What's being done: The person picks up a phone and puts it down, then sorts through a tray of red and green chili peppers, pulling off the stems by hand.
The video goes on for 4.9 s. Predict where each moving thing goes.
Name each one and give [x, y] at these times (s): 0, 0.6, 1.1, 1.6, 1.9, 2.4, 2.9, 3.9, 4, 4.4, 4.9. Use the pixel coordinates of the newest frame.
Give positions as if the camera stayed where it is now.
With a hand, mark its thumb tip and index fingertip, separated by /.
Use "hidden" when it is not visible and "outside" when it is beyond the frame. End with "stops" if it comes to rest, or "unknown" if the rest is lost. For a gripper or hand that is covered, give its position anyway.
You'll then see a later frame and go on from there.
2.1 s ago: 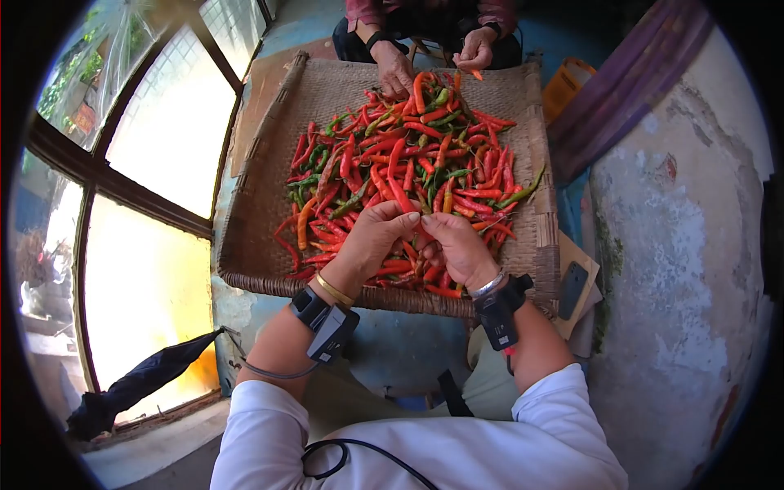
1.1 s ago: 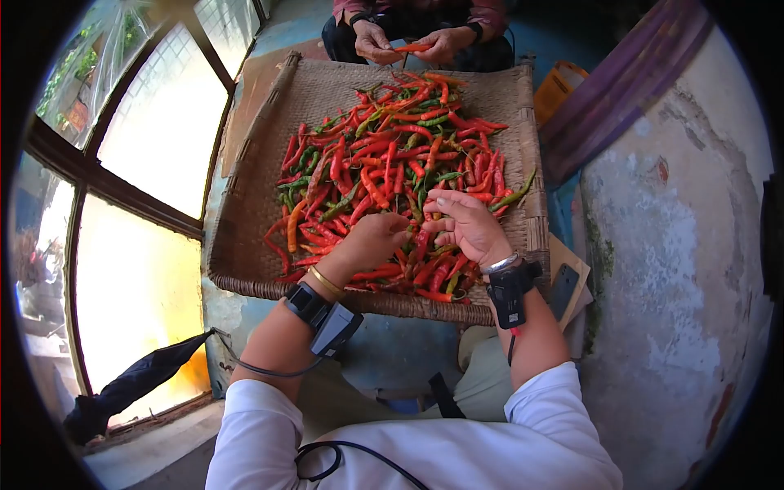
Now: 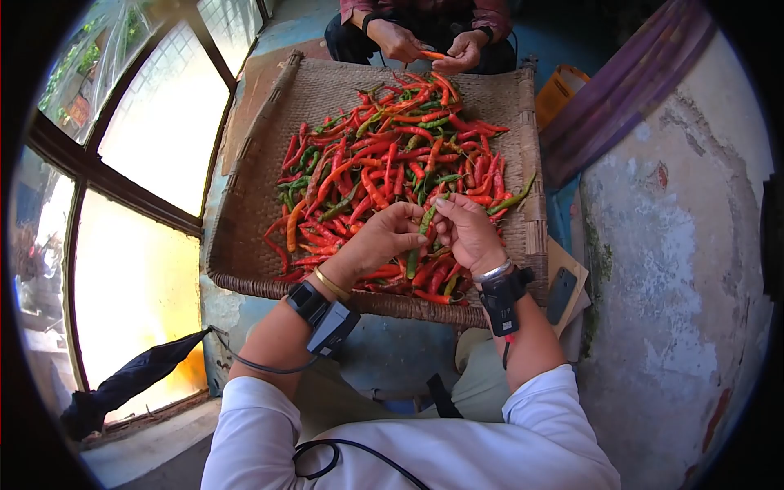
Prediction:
wrinkled red chili pepper: hidden [423, 236] [423, 236] [423, 235] [423, 235] [434, 217] [443, 218] [484, 160] stops
left hand: [424, 232]/[427, 224] [412, 234]/[411, 230] [421, 271]/[426, 258] [428, 265]/[432, 262] [424, 264]/[427, 261] [418, 263]/[422, 253] [409, 236]/[410, 224] [368, 194]/[373, 191] [369, 196]/[373, 191] [384, 201]/[392, 190] [389, 208]/[390, 205]
right hand: [441, 198]/[437, 205] [518, 162]/[507, 152] [458, 201]/[446, 202] [443, 212]/[439, 215] [444, 213]/[440, 217] [432, 215]/[431, 202] [471, 188]/[461, 200] [419, 229]/[403, 234] [423, 226]/[405, 235] [428, 224]/[415, 220] [431, 223]/[419, 217]

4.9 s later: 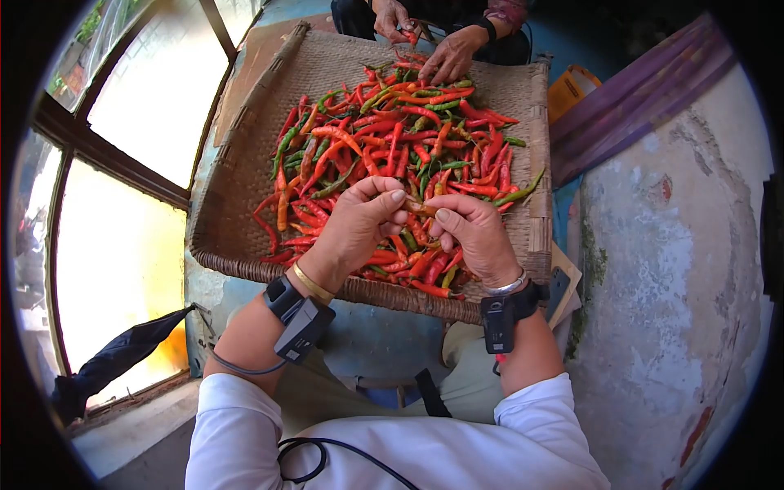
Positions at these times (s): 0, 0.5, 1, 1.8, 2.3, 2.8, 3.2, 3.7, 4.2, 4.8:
brownish-orange chili pepper: [418, 207] [414, 202] [411, 191] hidden hidden hidden hidden hidden hidden hidden
light green chili pepper: hidden hidden hidden hidden hidden [452, 193] [447, 201] [438, 205] [512, 135] [512, 135]
left hand: [395, 192]/[397, 188] [399, 192]/[402, 182] [384, 176]/[386, 182] [383, 199]/[392, 185] [415, 223]/[418, 214] [431, 229]/[432, 201] [428, 225]/[425, 221] [416, 222]/[411, 217] [337, 160]/[327, 149] [333, 191]/[326, 185]
right hand: [440, 212]/[427, 204] [446, 206]/[429, 201] [476, 187]/[468, 180] [467, 196]/[455, 200] [424, 221]/[421, 210] [440, 207]/[430, 204] [467, 186]/[448, 198] [476, 184]/[457, 193] [497, 172]/[476, 168] [466, 192]/[452, 190]

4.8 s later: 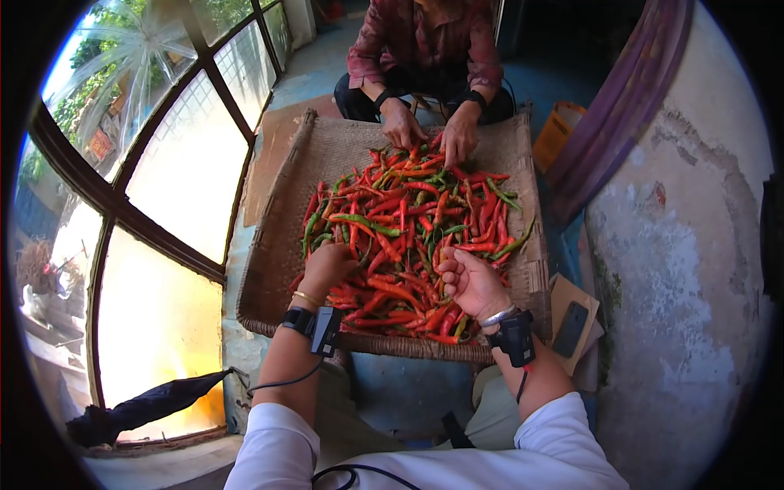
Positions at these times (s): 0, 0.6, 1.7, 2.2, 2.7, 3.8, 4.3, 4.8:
long curved green chili pepper: hidden hidden hidden hidden [438, 245] [471, 198] stops
left hand: [354, 264]/[347, 259] [365, 291]/[351, 287] [392, 244]/[398, 226] [432, 272]/[432, 229] [417, 247]/[421, 237] [407, 288]/[412, 274] [412, 277]/[411, 270] [402, 254]/[403, 249]
right hand: [460, 251]/[449, 251] [470, 237]/[459, 238] [449, 244]/[439, 243] [430, 250]/[426, 248] [475, 224]/[472, 236] [460, 241]/[454, 238] [440, 254]/[433, 248] [421, 269]/[413, 265]

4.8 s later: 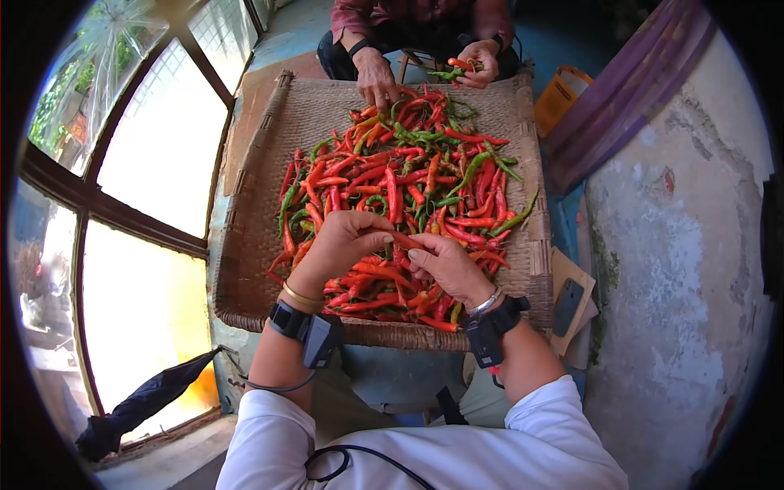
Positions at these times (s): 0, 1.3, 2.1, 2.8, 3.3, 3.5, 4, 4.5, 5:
orange-red chili pepper: [407, 241] [444, 122] hidden hidden hidden hidden hidden hidden hidden
curved orange chili pepper: hidden [432, 271] [429, 263] [426, 254] [418, 250] [429, 218] [458, 134] stops
left hand: [389, 237]/[390, 231] [411, 296]/[418, 277] [438, 300]/[448, 273] [424, 262]/[425, 248] [419, 262]/[412, 228] [418, 271]/[418, 223] [398, 260]/[395, 241] [386, 279]/[389, 270] [403, 263]/[403, 251]
right hand: [412, 254]/[402, 247] [477, 201]/[481, 181] [432, 237]/[423, 235] [436, 234]/[424, 231] [419, 253]/[418, 243] [414, 259]/[415, 256] [505, 187]/[488, 179] [458, 220]/[445, 219] [414, 255]/[410, 245]

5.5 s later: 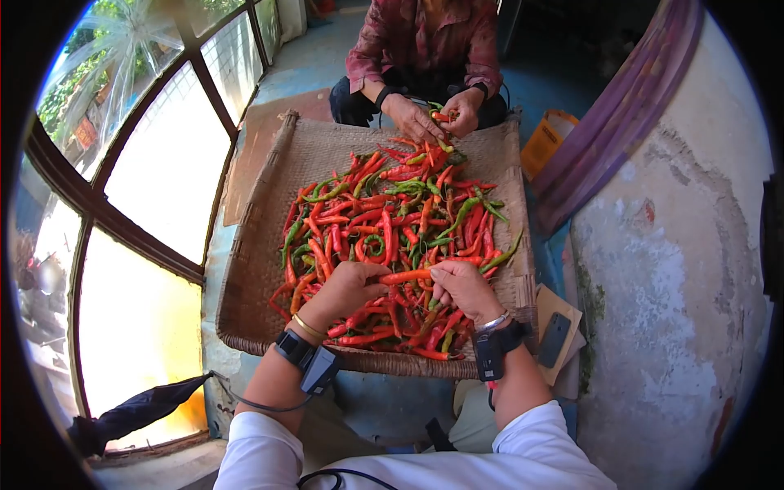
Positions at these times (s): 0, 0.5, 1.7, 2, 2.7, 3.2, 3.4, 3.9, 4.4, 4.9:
orange-red chili pepper: [405, 277] [432, 213] stops
olive green chili pepper: hidden [347, 274] [381, 265] [386, 262] [419, 230] hidden hidden hidden hidden hidden
orange-red chili pepper: hidden hidden hidden hidden hidden hidden hidden hidden [405, 281] [419, 272]
left hand: [388, 291]/[389, 275] [345, 256]/[340, 249] [389, 265]/[384, 271] [396, 261]/[392, 267] [368, 240]/[370, 242] [389, 273]/[380, 260] [386, 283]/[383, 270] [377, 286]/[375, 283] [409, 289]/[402, 281] [400, 286]/[396, 272]
right hand: [433, 271]/[428, 283] [459, 246]/[452, 239] [411, 279]/[401, 278] [405, 282]/[399, 281] [451, 249]/[438, 238] [446, 258]/[436, 255] [442, 261]/[431, 258] [436, 265]/[428, 263] [417, 274]/[412, 275] [450, 251]/[439, 259]

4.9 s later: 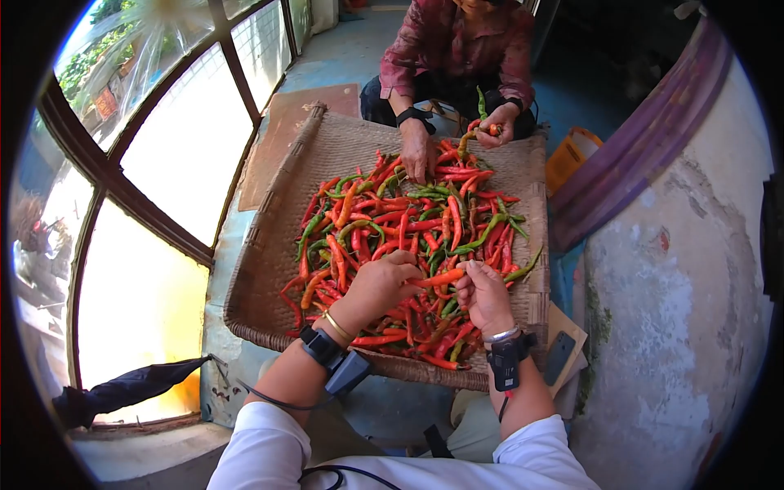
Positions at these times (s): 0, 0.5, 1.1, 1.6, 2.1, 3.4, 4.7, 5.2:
orange-red chili pepper: [439, 279] [478, 216] hidden hidden hidden hidden hidden hidden
yellow-green chili pepper: hidden hidden hidden [426, 266] [438, 307] hidden hidden hidden
bright orange chili pepper: hidden hidden hidden hidden hidden hidden [390, 299] [406, 292]
left hand: [419, 292]/[416, 277] [371, 244]/[362, 223] [359, 250]/[351, 228] [423, 286]/[414, 275] [426, 284]/[428, 268] [424, 293]/[429, 281] [373, 297]/[373, 289] [384, 293]/[387, 285]
right hand: [471, 262]/[460, 268] [508, 246]/[493, 240] [466, 268]/[454, 266] [437, 280]/[428, 279] [435, 288]/[423, 295] [438, 278]/[428, 282] [441, 282]/[434, 278] [423, 295]/[417, 290]

